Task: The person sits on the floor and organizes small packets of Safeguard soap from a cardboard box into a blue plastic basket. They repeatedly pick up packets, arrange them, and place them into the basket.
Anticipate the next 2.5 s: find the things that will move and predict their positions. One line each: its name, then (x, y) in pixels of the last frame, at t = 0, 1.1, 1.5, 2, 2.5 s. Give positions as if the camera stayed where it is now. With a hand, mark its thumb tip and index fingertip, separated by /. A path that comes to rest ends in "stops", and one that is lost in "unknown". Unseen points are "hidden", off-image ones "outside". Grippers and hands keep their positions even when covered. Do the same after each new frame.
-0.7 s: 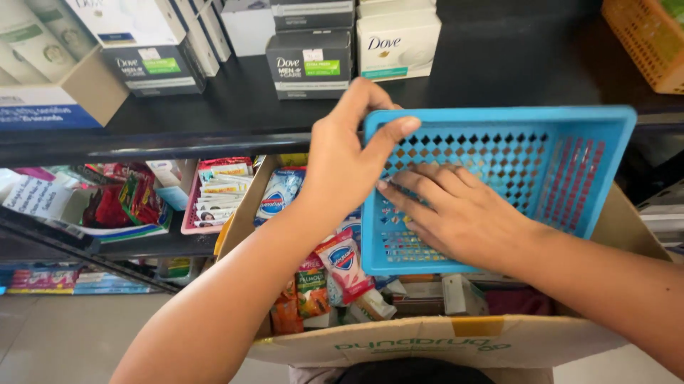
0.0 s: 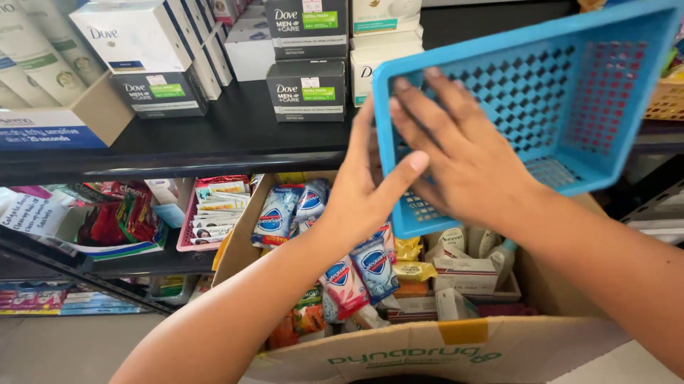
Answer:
blue plastic basket: (518, 119) (516, 128) (509, 102) (521, 80) (407, 66)
left hand: (418, 162)/(380, 96) (389, 135)/(391, 102) (396, 139)/(371, 72) (415, 151)/(381, 83) (416, 165)/(397, 124)
right hand: (409, 170)/(395, 108) (374, 233)/(386, 122) (419, 203)/(387, 157) (431, 177)/(410, 147) (441, 161)/(422, 131)

